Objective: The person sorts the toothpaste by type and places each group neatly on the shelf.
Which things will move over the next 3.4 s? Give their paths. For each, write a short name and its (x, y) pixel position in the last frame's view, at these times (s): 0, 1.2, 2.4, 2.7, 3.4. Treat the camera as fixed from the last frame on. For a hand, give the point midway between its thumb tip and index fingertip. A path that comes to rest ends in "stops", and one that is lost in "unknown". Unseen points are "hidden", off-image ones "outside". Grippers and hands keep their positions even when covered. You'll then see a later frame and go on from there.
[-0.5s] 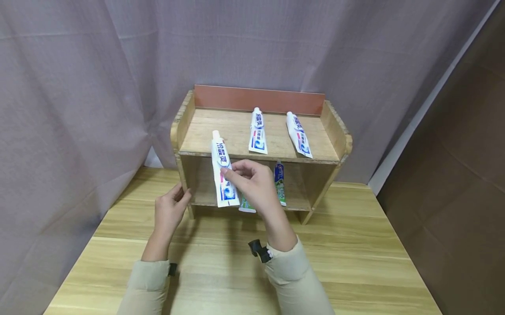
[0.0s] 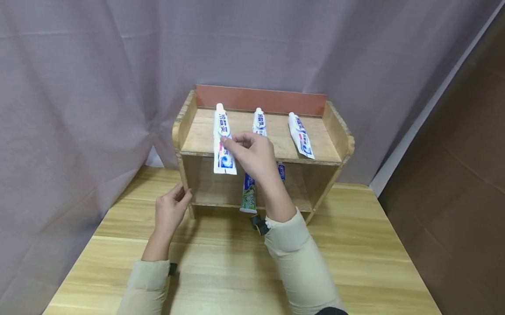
white toothpaste tube: (224, 140) (221, 129) stops
right hand: (233, 141) (236, 130) (251, 145) (270, 183) (287, 215)

